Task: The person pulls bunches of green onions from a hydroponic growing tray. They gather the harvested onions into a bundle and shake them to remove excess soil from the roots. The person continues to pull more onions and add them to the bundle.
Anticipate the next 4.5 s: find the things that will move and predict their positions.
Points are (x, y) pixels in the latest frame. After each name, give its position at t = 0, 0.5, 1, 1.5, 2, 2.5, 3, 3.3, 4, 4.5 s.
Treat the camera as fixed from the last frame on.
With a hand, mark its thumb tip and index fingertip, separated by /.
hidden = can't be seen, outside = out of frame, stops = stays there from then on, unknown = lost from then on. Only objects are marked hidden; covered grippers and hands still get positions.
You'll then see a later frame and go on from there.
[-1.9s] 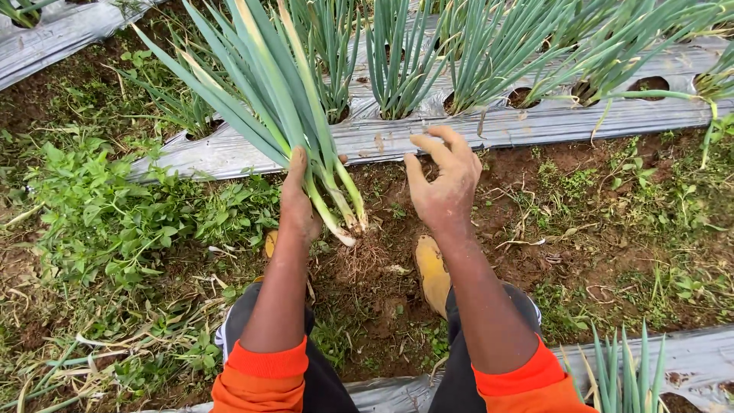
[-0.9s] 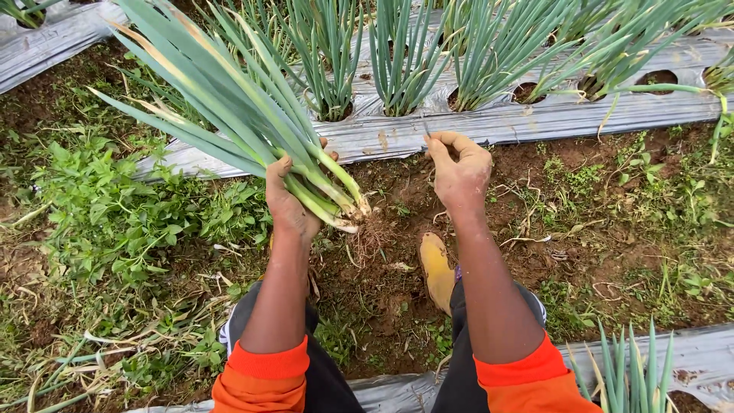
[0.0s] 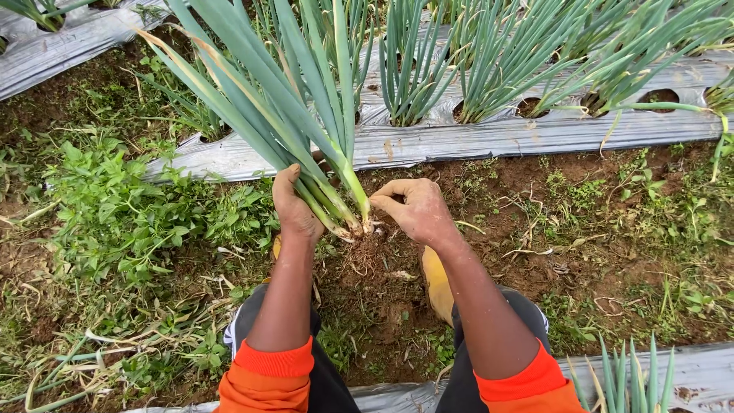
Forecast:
bunch of green onions: (292, 120) (306, 119) (357, 123) (417, 116) (377, 123) (364, 123) (369, 129) (368, 138) (389, 131) (400, 128)
left hand: (298, 164)/(305, 168) (304, 171)/(307, 173) (355, 176)/(344, 145) (372, 183)/(367, 153) (376, 190)/(373, 180) (360, 180)/(345, 168) (356, 181)/(354, 164) (350, 175)/(353, 167) (315, 155)/(315, 149) (318, 157)/(302, 136)
right hand: (375, 200)/(370, 200) (378, 185)/(383, 170) (348, 212)/(366, 187) (389, 172)/(394, 160) (384, 174)/(378, 164) (367, 175)/(363, 165) (358, 179)/(368, 170) (346, 206)/(356, 187) (388, 178)/(386, 169) (399, 178)/(391, 158)

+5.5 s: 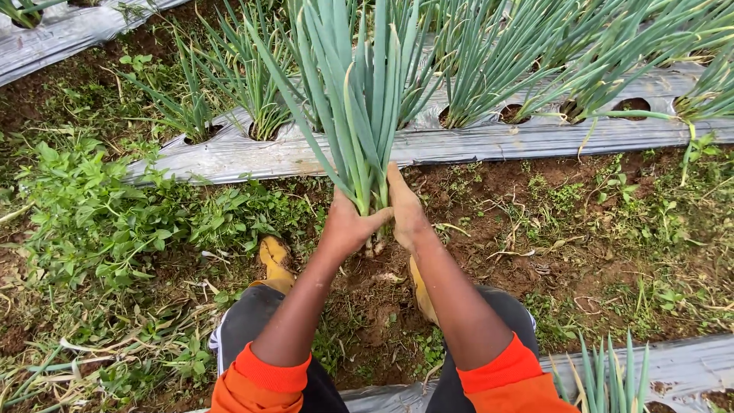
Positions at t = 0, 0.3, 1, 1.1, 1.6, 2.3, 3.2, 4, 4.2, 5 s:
bunch of green onions: (358, 132) (384, 131) (353, 118) (354, 120) (355, 118) (356, 118) (282, 118) (255, 117) (293, 114) (314, 158)
left hand: (400, 217)/(360, 193) (405, 233)/(364, 167) (353, 213)/(308, 151) (347, 209)/(303, 148) (335, 204)/(301, 157) (348, 205)/(302, 149) (316, 152)/(306, 164) (311, 157)/(301, 155) (335, 186)/(315, 159) (320, 222)/(311, 197)
right hand: (385, 150)/(377, 156) (404, 159)/(368, 163) (414, 166)/(401, 158) (399, 171)/(386, 163) (387, 182)/(390, 184) (358, 198)/(362, 194) (361, 233)/(359, 241) (408, 199)/(400, 180) (398, 201)/(389, 184) (418, 159)/(420, 151)

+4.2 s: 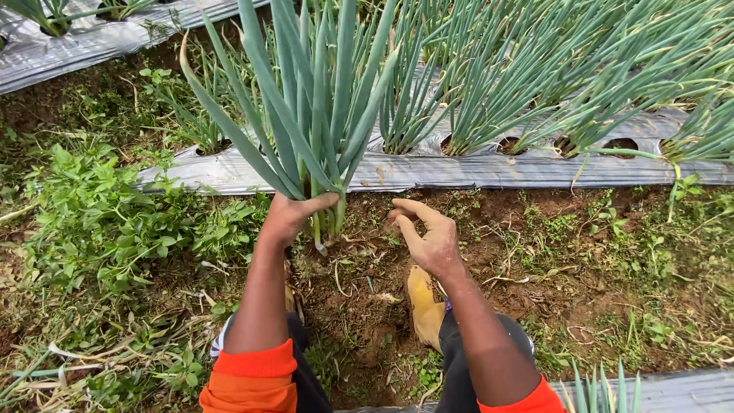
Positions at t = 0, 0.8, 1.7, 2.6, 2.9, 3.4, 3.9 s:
bunch of green onions: (307, 132) (324, 173) (329, 175) (330, 182) (331, 182) (343, 176) (328, 171)
left hand: (342, 200)/(324, 175) (326, 234)/(317, 210) (324, 229)/(314, 205) (329, 237)/(302, 220) (320, 239)/(304, 224) (317, 239)/(306, 228) (304, 227)/(294, 205)
right hand: (401, 218)/(393, 201) (423, 179)/(425, 171) (423, 190)/(418, 186) (416, 192)/(415, 180) (415, 192)/(415, 190) (434, 197)/(435, 199) (513, 175)/(504, 187)

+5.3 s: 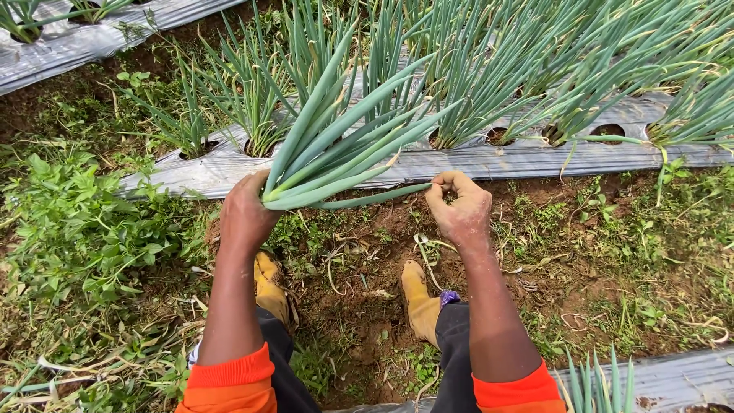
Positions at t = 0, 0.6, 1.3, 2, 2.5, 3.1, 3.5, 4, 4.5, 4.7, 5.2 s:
bunch of green onions: (327, 161) (328, 161) (330, 165) (338, 167) (378, 199) (382, 200) (365, 193) (378, 208) (379, 210) (378, 210) (361, 200)
left hand: (288, 205)/(276, 181) (291, 204)/(275, 180) (293, 196)/(278, 175) (300, 202)/(287, 178) (326, 216)/(336, 192) (334, 219)/(340, 196) (325, 223)/(325, 192) (329, 232)/(335, 201) (328, 230)/(339, 201) (332, 229)/(340, 203) (315, 222)/(322, 196)
right hand: (438, 187)/(434, 187) (434, 179)/(433, 159) (418, 194)/(411, 191) (459, 170)/(451, 163) (435, 181)/(437, 166) (432, 180)/(431, 183) (479, 170)/(477, 154) (449, 175)/(454, 156) (443, 177)/(444, 177) (445, 176)/(443, 181) (514, 160)/(506, 160)

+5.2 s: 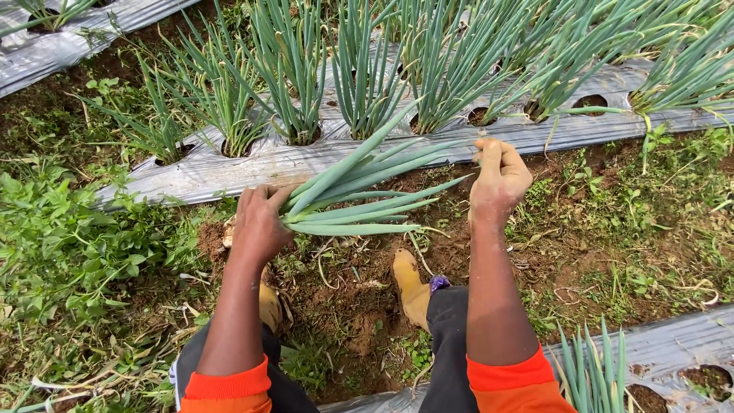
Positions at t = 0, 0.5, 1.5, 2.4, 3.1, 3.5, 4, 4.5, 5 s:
bunch of green onions: (338, 193) (349, 210) (341, 191) (287, 148) (316, 147) (331, 149) (332, 144) (322, 148) (289, 153)
left hand: (292, 219)/(298, 193) (296, 238)/(313, 200) (288, 221)/(295, 189) (322, 193)/(316, 185) (314, 182)/(306, 184) (350, 207)/(334, 199) (357, 203)/(322, 191) (362, 220)/(310, 201) (356, 197)/(334, 201)
right hand: (487, 140)/(479, 141) (461, 145)/(468, 120) (515, 137)/(506, 132) (343, 211)/(347, 192) (344, 199)/(346, 204) (350, 191)/(351, 200) (347, 195)/(360, 194) (360, 185)/(352, 190) (359, 188)/(344, 176)

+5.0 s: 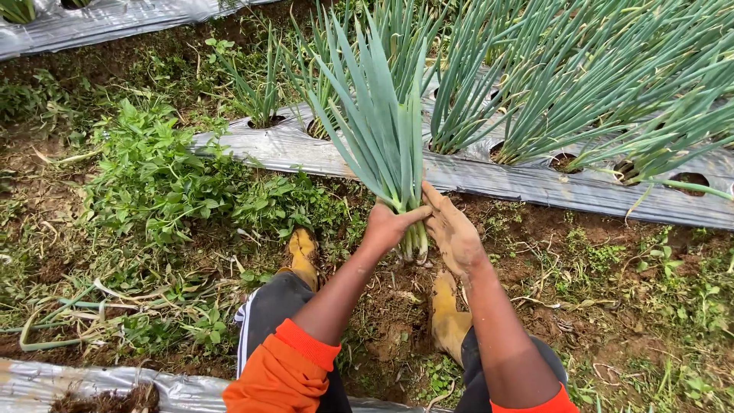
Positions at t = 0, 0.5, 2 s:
bunch of green onions: (384, 149) (298, 150) outside
left hand: (438, 208)/(409, 205) (379, 175)/(362, 173) outside
right hand: (446, 200)/(428, 185) (450, 209)/(445, 188) (246, 358)/(226, 339)

